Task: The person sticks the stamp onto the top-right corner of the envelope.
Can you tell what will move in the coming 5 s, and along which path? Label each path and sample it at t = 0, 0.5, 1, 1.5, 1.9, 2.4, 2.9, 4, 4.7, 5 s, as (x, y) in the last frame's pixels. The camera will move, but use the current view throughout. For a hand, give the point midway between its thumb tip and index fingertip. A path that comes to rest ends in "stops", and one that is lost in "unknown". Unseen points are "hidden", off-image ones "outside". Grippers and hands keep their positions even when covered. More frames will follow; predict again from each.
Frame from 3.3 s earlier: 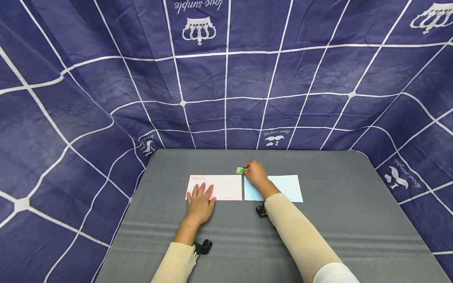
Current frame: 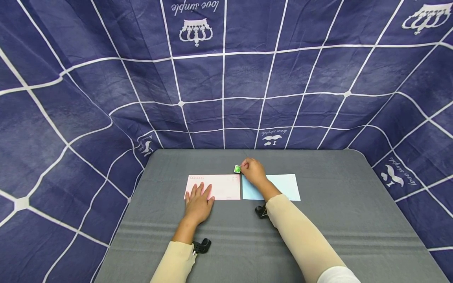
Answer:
green postage stamp: (237, 169) (235, 171) (232, 174) (231, 175) (230, 177) stops
right hand: (241, 169) (238, 170) (235, 173) (233, 174) stops

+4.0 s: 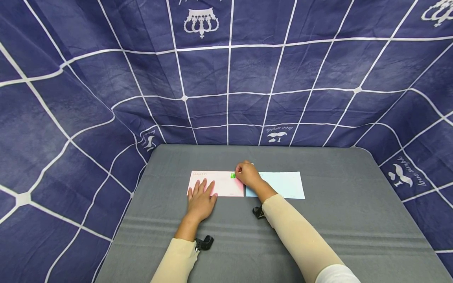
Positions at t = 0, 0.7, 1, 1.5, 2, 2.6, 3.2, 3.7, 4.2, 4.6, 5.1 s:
right hand: (235, 175) (235, 175) (234, 173) (238, 172) (237, 173) (238, 173) (244, 172) (250, 172) (253, 170) stops

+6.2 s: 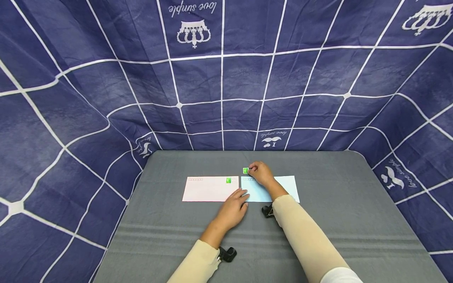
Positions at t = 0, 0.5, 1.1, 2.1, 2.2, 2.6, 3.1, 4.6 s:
green postage stamp: (246, 171) (245, 171) (245, 171) (250, 167) (252, 166) (256, 166) (264, 168) (284, 173)
left hand: (246, 202) (250, 203) (251, 205) (252, 204) (252, 205) (252, 205) (254, 205) (256, 200)
right hand: (248, 171) (246, 171) (247, 172) (252, 169) (254, 168) (258, 168) (266, 171) (287, 177)

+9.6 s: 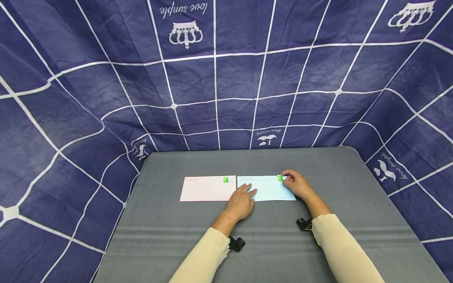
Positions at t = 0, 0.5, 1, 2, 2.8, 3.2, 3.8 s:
left hand: (253, 197) (253, 197) (253, 197) (253, 197) (252, 194) (248, 191) (233, 187)

